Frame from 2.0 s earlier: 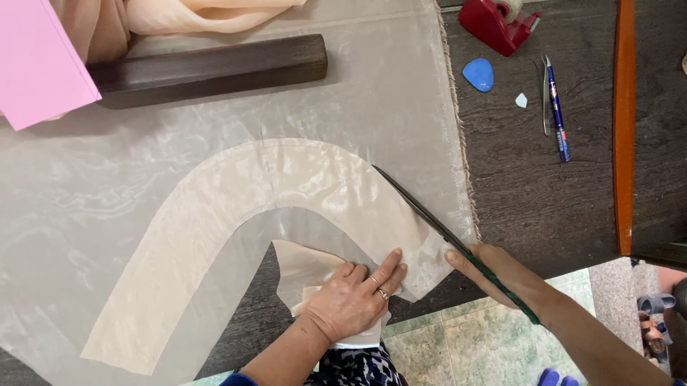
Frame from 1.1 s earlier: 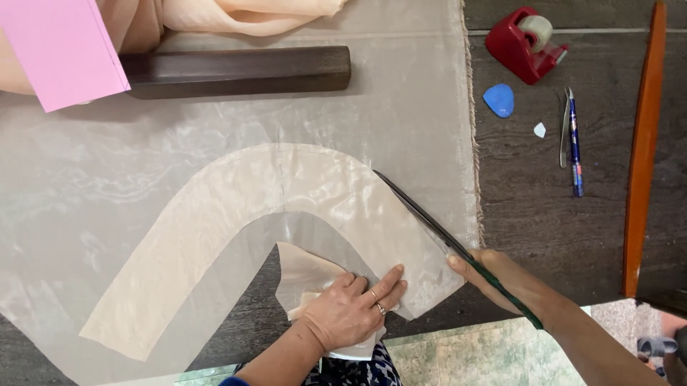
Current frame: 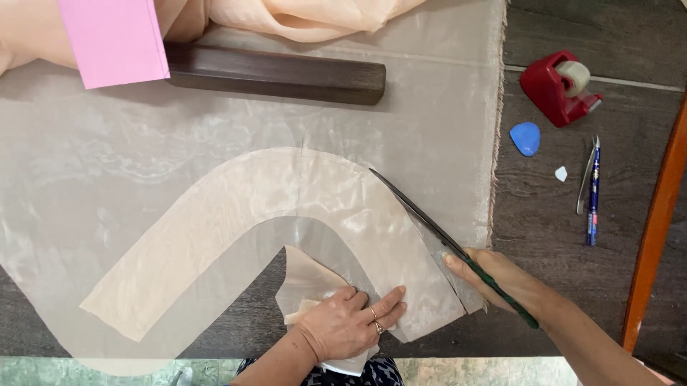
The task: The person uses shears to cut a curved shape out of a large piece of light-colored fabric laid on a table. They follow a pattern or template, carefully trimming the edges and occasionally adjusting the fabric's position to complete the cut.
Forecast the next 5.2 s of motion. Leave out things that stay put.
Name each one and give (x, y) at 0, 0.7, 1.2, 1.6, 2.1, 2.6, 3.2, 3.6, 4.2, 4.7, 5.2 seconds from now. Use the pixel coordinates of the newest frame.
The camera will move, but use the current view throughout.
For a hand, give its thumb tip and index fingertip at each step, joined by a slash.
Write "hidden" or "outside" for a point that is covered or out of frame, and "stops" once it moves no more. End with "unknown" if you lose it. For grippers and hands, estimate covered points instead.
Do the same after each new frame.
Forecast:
green-handled shears: (454, 247) (456, 231) (459, 224) (452, 217) (450, 211) (445, 203) (439, 187) (439, 181) (426, 173) (410, 164) (402, 154)
bunch of peach fabric scraps: (317, 297) (314, 299) (314, 298) (313, 298) (296, 302) (278, 295) stops
left hand: (382, 336)/(402, 306) (383, 326)/(401, 306) (381, 324)/(400, 306) (378, 323)/(401, 306) (374, 314)/(390, 283) (344, 272)/(349, 244) (346, 278)/(349, 248) (346, 280)/(348, 247) (346, 281)/(348, 247) stops
right hand: (440, 259)/(469, 273) (445, 243)/(475, 258) (451, 239)/(480, 250) (442, 230)/(475, 240) (441, 226)/(475, 232) (434, 217)/(470, 222) (431, 201)/(465, 201) (432, 196)/(466, 193) (419, 191)/(456, 183) (408, 181)/(440, 179) (399, 170)/(432, 163)

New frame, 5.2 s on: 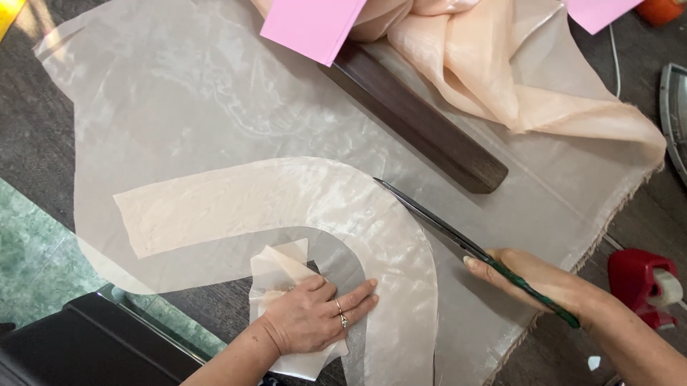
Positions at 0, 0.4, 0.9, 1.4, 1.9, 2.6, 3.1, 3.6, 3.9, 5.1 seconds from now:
green-handled shears: (476, 250) (475, 245) (475, 239) (469, 234) (462, 220) (453, 209) (456, 202) (449, 193) (450, 191) (440, 179)
right hand: (464, 262)/(497, 275) (462, 259)/(495, 271) (465, 252)/(498, 264) (458, 250)/(498, 255) (450, 235)/(490, 238) (441, 226)/(488, 222) (444, 220)/(484, 234) (437, 213)/(483, 217) (437, 211)/(486, 212) (424, 202)/(485, 193)

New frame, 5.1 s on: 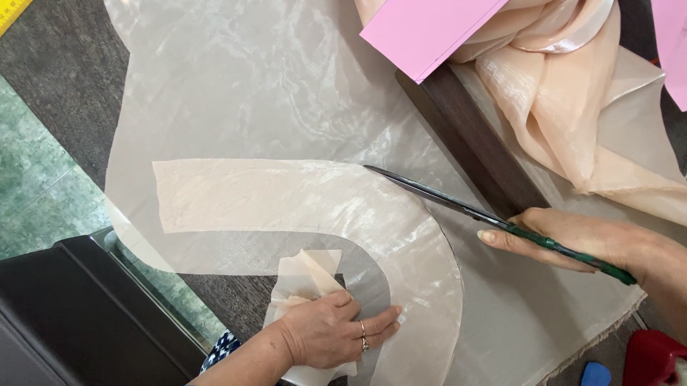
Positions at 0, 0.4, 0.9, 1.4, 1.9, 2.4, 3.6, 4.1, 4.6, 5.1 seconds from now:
green-handled shears: (500, 222) (506, 233) (518, 381) outside outside outside outside outside outside outside
bunch of peach fabric scraps: (308, 306) (303, 307) (300, 293) (315, 314) (364, 366) (378, 361) outside outside outside outside
left hand: (364, 340)/(399, 328) (364, 342)/(396, 326) (364, 342)/(398, 329) outside outside outside outside outside outside outside
right hand: (477, 240)/(547, 249) (487, 248)/(533, 274) outside outside outside outside outside outside outside outside

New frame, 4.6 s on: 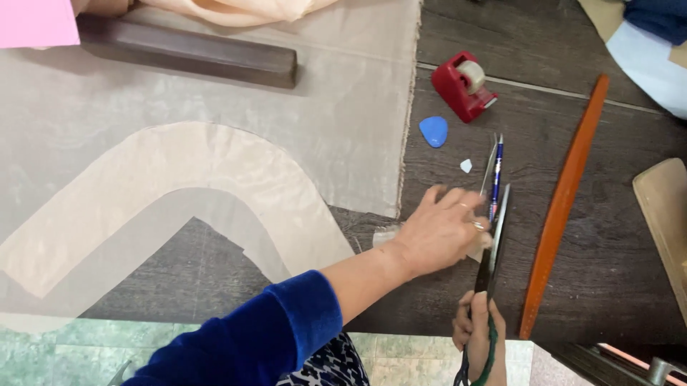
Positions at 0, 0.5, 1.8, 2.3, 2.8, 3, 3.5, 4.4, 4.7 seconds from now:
green-handled shears: (484, 281) (483, 279) (214, 294) (211, 369) (146, 361) (127, 353) (138, 351) (85, 348) (70, 340)
bunch of peach fabric scraps: (435, 241) (450, 271) (455, 249) stops
left hand: (484, 240)/(480, 233) (422, 280)/(432, 272) outside outside outside outside outside outside/(10, 323) outside/(10, 327)
right hand: (482, 287)/(460, 305) (482, 287)/(461, 300) (204, 306)/(220, 306) (210, 366)/outside (140, 363)/outside (105, 369)/(130, 362) (109, 370)/(155, 337) (47, 363)/(95, 356) (28, 357)/(86, 328)

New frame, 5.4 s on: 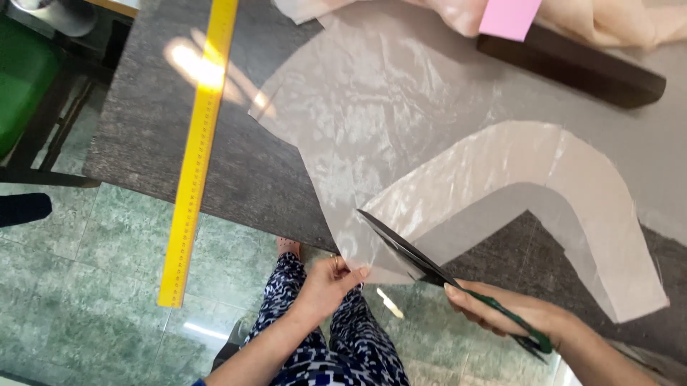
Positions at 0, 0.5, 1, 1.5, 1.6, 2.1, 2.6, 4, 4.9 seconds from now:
green-handled shears: (448, 282) (426, 227) (478, 230) (531, 297) (535, 297) (520, 335) (530, 364) (420, 208) (378, 253)
small rounded sheer fabric offcut: hidden hidden (352, 254) (426, 237) (431, 231) outside outside hidden hidden
yellow ruler: (201, 134) (201, 134) (201, 134) (201, 134) (201, 134) hidden hidden (150, 65) outside
left hand: (366, 273)/(367, 274) (371, 271)/(374, 268) (361, 279)/(363, 265) (404, 237)/(381, 243) (412, 233)/(389, 239) outside outside (141, 197)/(142, 156) (335, 130)/(352, 128)
right hand: (446, 289)/(442, 304) (420, 238)/(458, 250) (474, 244)/(498, 260) (530, 299)/(522, 329) (532, 299)/(523, 328) (511, 331)/(510, 342) (528, 378)/(513, 360) (409, 188)/(404, 207) (375, 251)/(344, 259)

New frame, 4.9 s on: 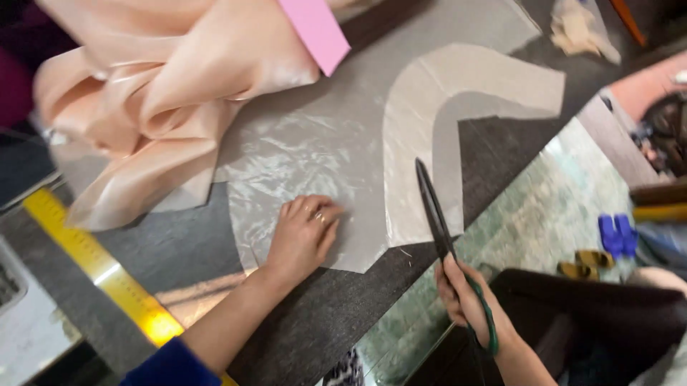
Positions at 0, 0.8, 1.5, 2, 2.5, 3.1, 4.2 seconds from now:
green-handled shears: (448, 255) (424, 370) (419, 366) (421, 362) (425, 365) (420, 366) (408, 343)
left hand: (336, 229)/(342, 215) (360, 266)/(363, 262) (362, 266)/(366, 260) (362, 265)/(366, 261) (364, 264)/(370, 261) (374, 293)/(367, 277) (366, 283)/(374, 274)
right hand: (446, 257)/(436, 284) (449, 368)/outside (443, 367)/(397, 380) (440, 359)/outside (441, 357)/outside (435, 358)/outside (402, 343)/(401, 377)

